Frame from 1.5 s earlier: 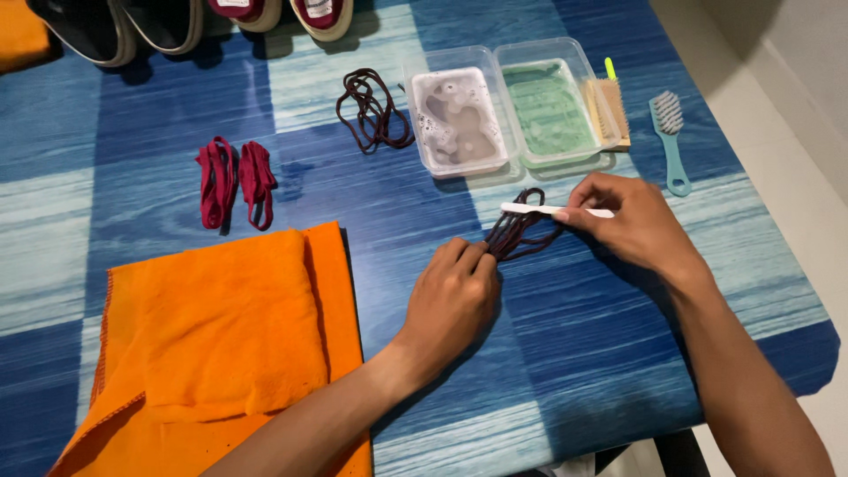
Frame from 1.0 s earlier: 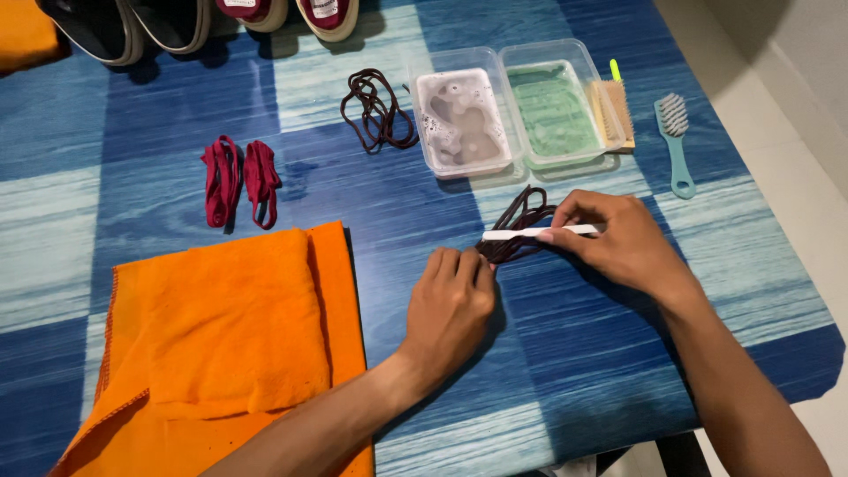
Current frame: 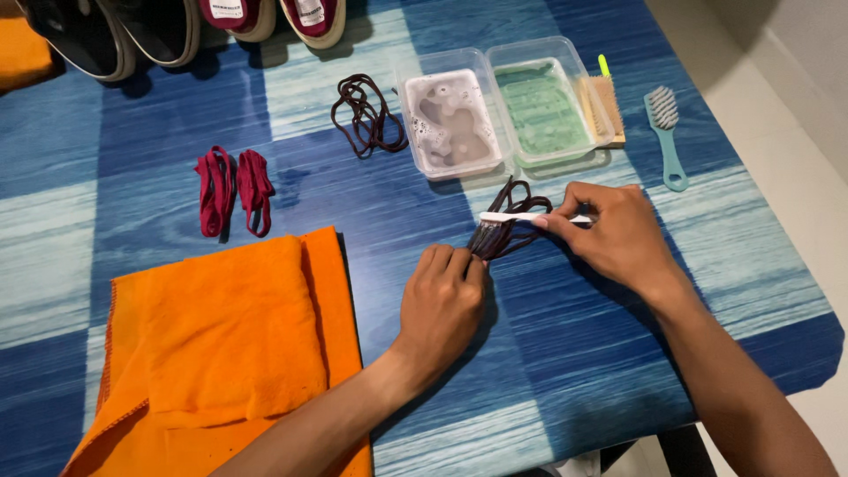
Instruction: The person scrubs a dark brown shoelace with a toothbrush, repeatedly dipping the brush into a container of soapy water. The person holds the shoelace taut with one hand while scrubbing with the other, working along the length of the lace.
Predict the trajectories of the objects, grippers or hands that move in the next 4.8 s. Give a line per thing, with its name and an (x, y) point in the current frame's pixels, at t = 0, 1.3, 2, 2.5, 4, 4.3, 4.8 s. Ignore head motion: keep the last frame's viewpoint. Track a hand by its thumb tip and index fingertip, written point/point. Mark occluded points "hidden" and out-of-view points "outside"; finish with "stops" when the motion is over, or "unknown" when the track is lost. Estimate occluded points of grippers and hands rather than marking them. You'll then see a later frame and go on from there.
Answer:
white toothbrush: (535, 217) (539, 220) (558, 214) (565, 206) (543, 223) (540, 225) (547, 213)
left hand: (481, 262)/(474, 263) (479, 262)/(469, 269) (476, 258)/(474, 265) (476, 261)/(472, 278) (475, 266)/(471, 275) (475, 266)/(471, 275) (468, 264)/(471, 284)
right hand: (543, 227)/(560, 225) (546, 231)/(565, 228) (558, 217)/(587, 227) (563, 209)/(591, 221) (550, 237)/(562, 228) (548, 238)/(559, 228) (548, 219)/(562, 223)

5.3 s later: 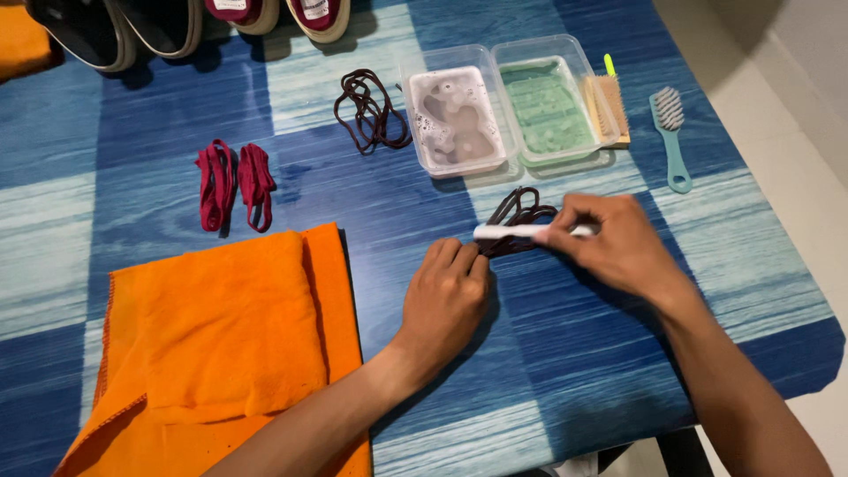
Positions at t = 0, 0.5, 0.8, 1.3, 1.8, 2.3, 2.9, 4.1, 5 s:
white toothbrush: (534, 231) (537, 228) (538, 226) (552, 204) (539, 236) (536, 231) (596, 155) (536, 236) (548, 221)
right hand: (545, 243)/(559, 240) (546, 241)/(562, 235) (544, 240)/(560, 233) (557, 217)/(574, 210) (544, 239)/(566, 246) (547, 241)/(562, 236) (603, 170)/(609, 160) (540, 243)/(540, 230) (553, 228)/(554, 219)

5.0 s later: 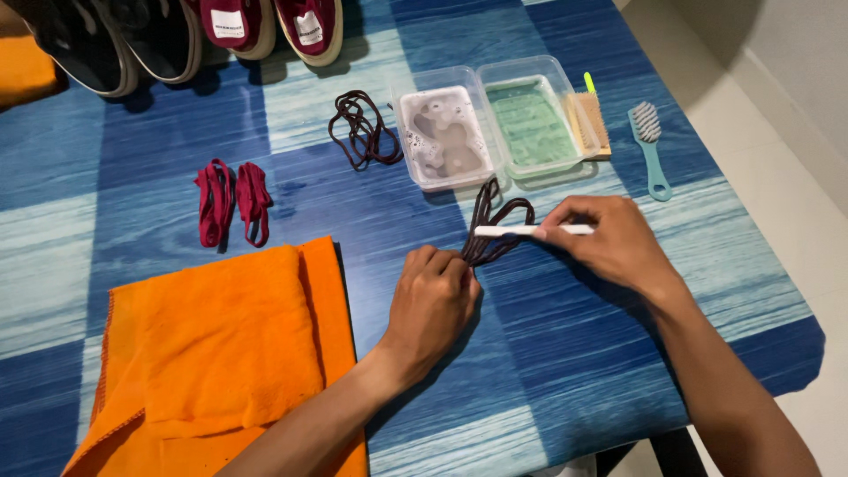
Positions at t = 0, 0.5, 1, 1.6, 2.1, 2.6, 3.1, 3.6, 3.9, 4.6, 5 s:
white toothbrush: (534, 231) (533, 231) (538, 226) (537, 233) (524, 247) (521, 251) (529, 241) (533, 231) (526, 250) (534, 225) (523, 249)
right hand: (539, 237)/(540, 229) (538, 238)/(540, 229) (542, 235)/(543, 224) (545, 241)/(547, 233) (528, 254)/(531, 245) (527, 260)/(527, 251) (535, 251)/(534, 243) (538, 242)/(541, 232) (532, 262)/(532, 252) (540, 232)/(543, 225) (529, 257)/(531, 250)

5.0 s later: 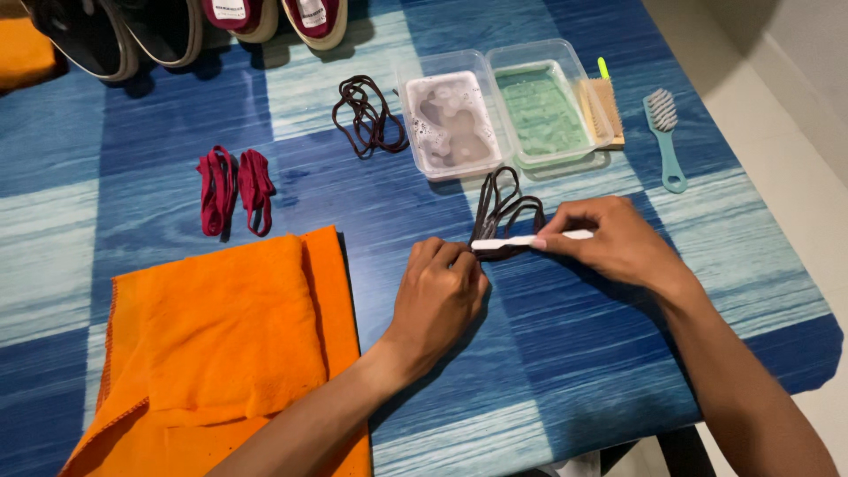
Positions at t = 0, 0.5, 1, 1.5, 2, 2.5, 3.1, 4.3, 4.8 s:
white toothbrush: (531, 240) (538, 231) (536, 225) (536, 223) (543, 211) (563, 188) (538, 227) (555, 217) (554, 215)
dark brown shoelace: (502, 216) (502, 223) (502, 225) (500, 228) (500, 231) (498, 231) (503, 237) stops
left hand: (475, 264)/(471, 274) (477, 273)/(470, 278) (477, 278)/(471, 278) (476, 279)/(473, 280) (477, 283)/(475, 281) (476, 282)/(474, 281) (500, 278)/(488, 261) (487, 267)/(491, 268) (488, 267)/(488, 276)
right hand: (537, 249)/(539, 241) (542, 240)/(545, 230) (543, 232)/(546, 222) (541, 233)/(542, 221) (546, 217)/(551, 211) (569, 200)/(574, 189) (543, 232)/(547, 226) (559, 227)/(563, 218) (555, 215)/(566, 222)

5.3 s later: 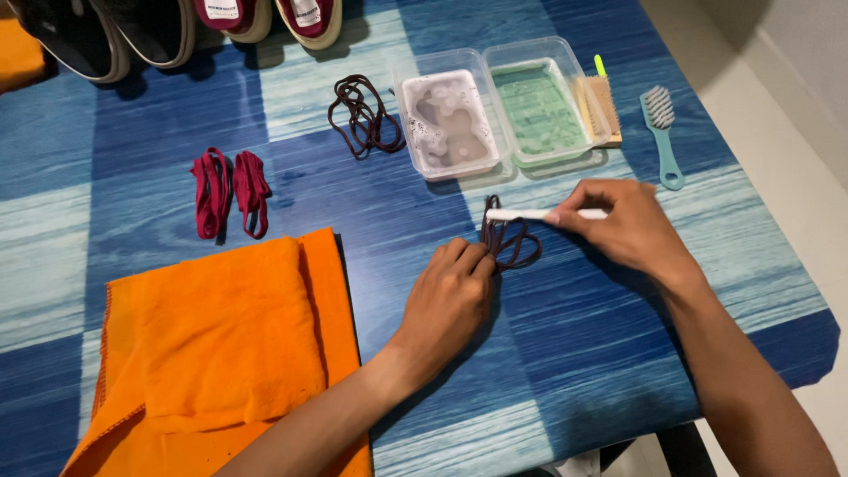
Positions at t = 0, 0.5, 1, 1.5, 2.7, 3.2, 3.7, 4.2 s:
white toothbrush: (546, 215) (558, 210) (541, 215) (550, 204) (582, 168) (589, 135) (544, 228) (547, 230)
left hand: (487, 269)/(491, 270) (486, 268)/(490, 269) (486, 268)/(488, 270) (485, 269)/(488, 272) (487, 270)/(486, 277) (487, 271)/(490, 272) (505, 277)/(491, 270) (493, 266)/(490, 267)
right hand: (551, 224)/(556, 215) (562, 222)/(562, 209) (541, 223)/(547, 212) (552, 212)/(559, 203) (585, 171)/(594, 168) (604, 141)/(604, 131) (551, 235)/(548, 221) (552, 240)/(549, 225)

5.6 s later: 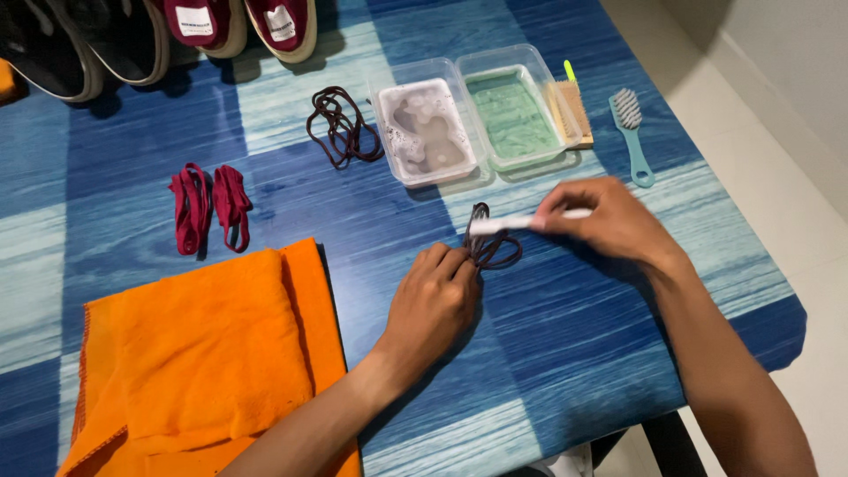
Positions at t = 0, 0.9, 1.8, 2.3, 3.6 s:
dark brown shoelace: (489, 240) (489, 241) (493, 241) (491, 243) (465, 226)
right hand: (537, 233)/(533, 217) (543, 217)/(543, 201) (526, 238)/(523, 222) (528, 237)/(525, 222) (535, 224)/(543, 225)

